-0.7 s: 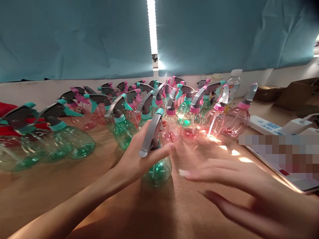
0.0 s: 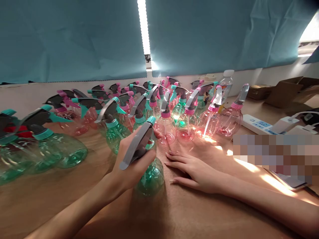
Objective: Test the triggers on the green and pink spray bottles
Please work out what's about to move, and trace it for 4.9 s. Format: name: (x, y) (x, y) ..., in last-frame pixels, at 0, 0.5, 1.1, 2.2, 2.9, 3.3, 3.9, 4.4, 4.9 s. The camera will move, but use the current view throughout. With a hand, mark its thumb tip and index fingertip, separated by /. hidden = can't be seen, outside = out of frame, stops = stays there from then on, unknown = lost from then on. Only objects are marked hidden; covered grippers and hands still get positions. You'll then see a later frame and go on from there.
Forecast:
left hand: (154, 149)/(152, 146) (155, 149)/(159, 142) (158, 148)/(166, 133) (157, 152)/(167, 136) (153, 152)/(156, 148) (157, 153)/(167, 130) (157, 153)/(169, 129) (156, 153)/(169, 130) (156, 152)/(165, 126)
right hand: (173, 184)/(165, 164) (173, 184)/(164, 164) (174, 175)/(168, 159) stops

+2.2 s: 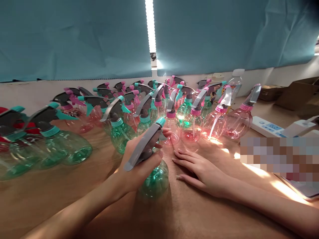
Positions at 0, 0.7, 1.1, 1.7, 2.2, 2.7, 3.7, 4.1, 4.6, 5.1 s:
left hand: (163, 153)/(173, 137) (159, 154)/(162, 149) (163, 154)/(174, 131) (163, 154)/(176, 130) (162, 155)/(176, 131) (161, 154)/(171, 126) (161, 152)/(164, 147) (164, 152)/(173, 136) (164, 151)/(172, 132) (165, 151)/(172, 132)

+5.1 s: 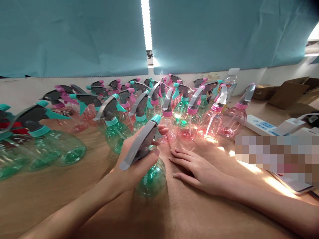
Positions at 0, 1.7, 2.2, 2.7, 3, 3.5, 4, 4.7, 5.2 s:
green spray bottle with grey trigger head: (150, 167) hidden (149, 167) (150, 167) (150, 167) (149, 171) (148, 173) (147, 176) (52, 217)
right hand: (175, 176)/(169, 160) (176, 177)/(168, 160) (176, 177)/(168, 160) (176, 177)/(168, 160) (176, 176)/(168, 160) (176, 176)/(169, 160) (175, 176)/(168, 158) (151, 209)/(149, 163) outside/(67, 196)

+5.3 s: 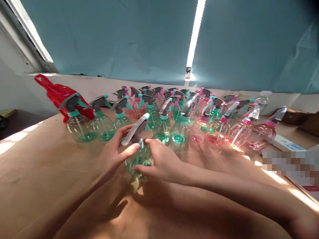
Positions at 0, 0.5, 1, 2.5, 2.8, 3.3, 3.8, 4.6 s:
green spray bottle with grey trigger head: (139, 154) (142, 130) (143, 126) (143, 121) stops
green spray bottle with grey trigger head: (163, 127) (163, 127) (163, 127) (163, 129) (162, 145) (185, 159) (206, 151) (206, 151)
left hand: (139, 142)/(135, 127) (127, 152)/(127, 149) (133, 143)/(133, 138) (153, 138)/(153, 140) (165, 138)/(158, 121) (196, 142)/(197, 133) (218, 138)/(220, 133) (215, 141)/(221, 126)
right hand: (135, 168)/(140, 143) (137, 139)/(146, 127) (141, 132)/(147, 125) (156, 127)/(164, 121) (158, 143)/(165, 129) (178, 172)/(182, 151) (213, 172)/(204, 149) (214, 173)/(204, 149)

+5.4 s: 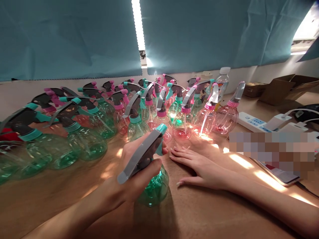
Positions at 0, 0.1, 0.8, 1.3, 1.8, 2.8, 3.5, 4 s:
green spray bottle with grey trigger head: (152, 177) (152, 177) (153, 172) (152, 173) (152, 173) hidden (151, 167) (151, 167)
left hand: (159, 158)/(156, 159) (160, 157)/(162, 154) (160, 155)/(165, 138) stops

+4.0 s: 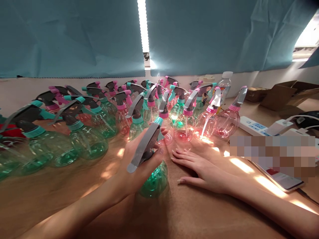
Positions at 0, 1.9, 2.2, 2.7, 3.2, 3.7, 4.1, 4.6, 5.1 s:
green spray bottle with grey trigger head: (153, 168) hidden (150, 170) (150, 170) (150, 170) (149, 171) (149, 172) (155, 173) (151, 174)

